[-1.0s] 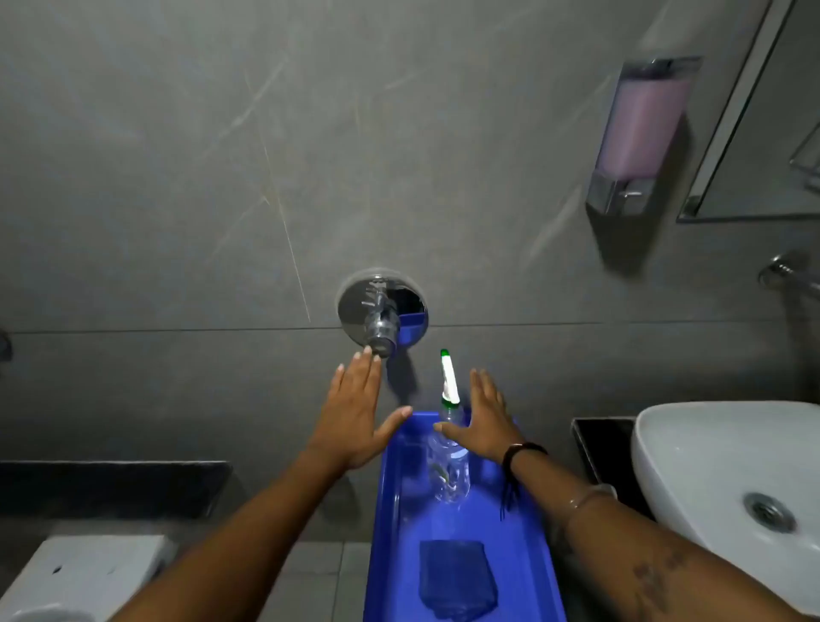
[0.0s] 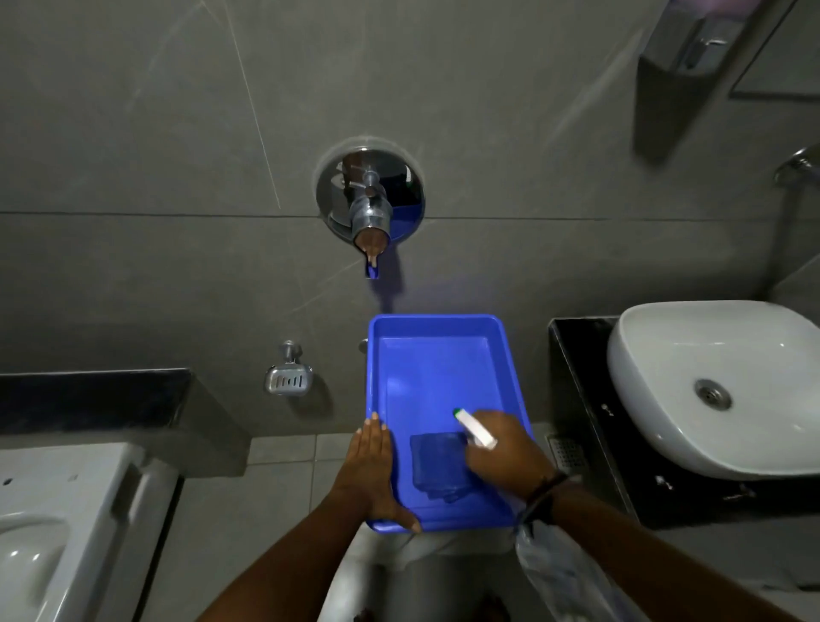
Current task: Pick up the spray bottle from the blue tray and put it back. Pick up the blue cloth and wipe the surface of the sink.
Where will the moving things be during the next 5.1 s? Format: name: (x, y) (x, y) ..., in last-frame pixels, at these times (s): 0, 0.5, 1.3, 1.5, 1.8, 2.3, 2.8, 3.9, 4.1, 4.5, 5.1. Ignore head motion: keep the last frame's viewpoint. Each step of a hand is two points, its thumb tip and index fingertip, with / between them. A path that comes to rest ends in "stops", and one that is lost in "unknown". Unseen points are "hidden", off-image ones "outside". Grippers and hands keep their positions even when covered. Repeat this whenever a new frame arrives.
clear spray bottle with white and green trigger: (545, 545) (532, 583) (529, 489) (490, 399) (447, 341) (436, 336) stops
blue cloth: (441, 464) (441, 464) (441, 464) (441, 464) (441, 464) (441, 464) (442, 475) (679, 500) (677, 503) (666, 497) (574, 338)
left hand: (424, 521)/(382, 419) (425, 525)/(381, 418) (424, 525)/(381, 418) (423, 521)/(379, 416) (428, 513)/(378, 416) (430, 459)/(399, 414) (442, 457)/(432, 467) (744, 568)/(687, 485) (775, 581)/(693, 493) (771, 579)/(676, 483) (604, 401)/(601, 338)
right hand: (471, 444)/(476, 448) (464, 491)/(474, 487) (490, 376)/(492, 374) (489, 305)/(489, 301) (461, 290)/(458, 279) (438, 332)/(459, 309) (463, 457)/(478, 456) (769, 425)/(758, 429) (752, 432)/(748, 440) (738, 414)/(742, 399) (736, 413)/(740, 406)

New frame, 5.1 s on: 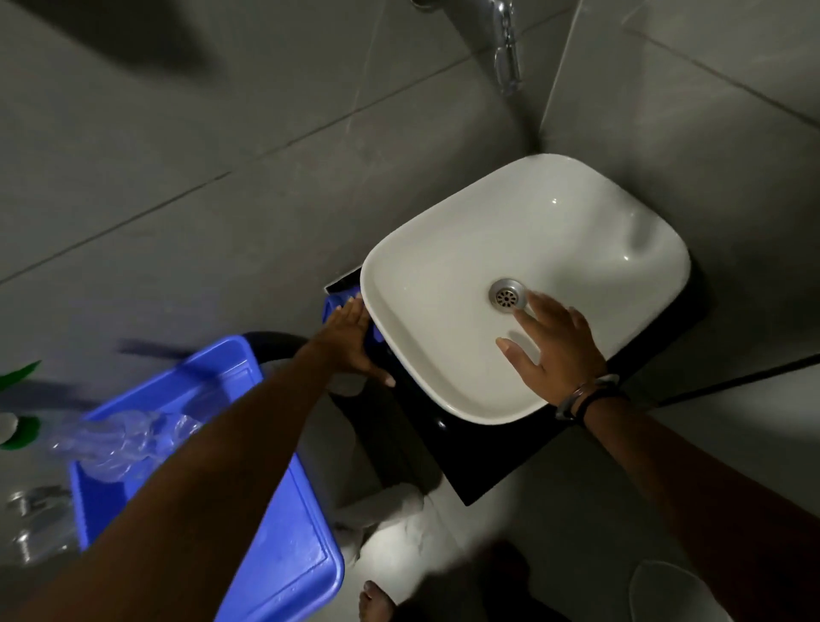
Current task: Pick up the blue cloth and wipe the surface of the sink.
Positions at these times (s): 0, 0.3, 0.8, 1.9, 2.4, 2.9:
blue cloth: (343, 308) (340, 299) (470, 454) (678, 322) (476, 473) (482, 493)
left hand: (390, 378)/(371, 293) (385, 374)/(364, 289) (567, 523)/(477, 433) (522, 363)/(445, 327) (523, 363)/(443, 328) (432, 469)/(417, 436)
right hand: (503, 341)/(517, 316) (503, 341)/(519, 318) (509, 355)/(513, 327) (667, 339)/(677, 305) (498, 526)/(487, 472) (480, 502)/(462, 484)

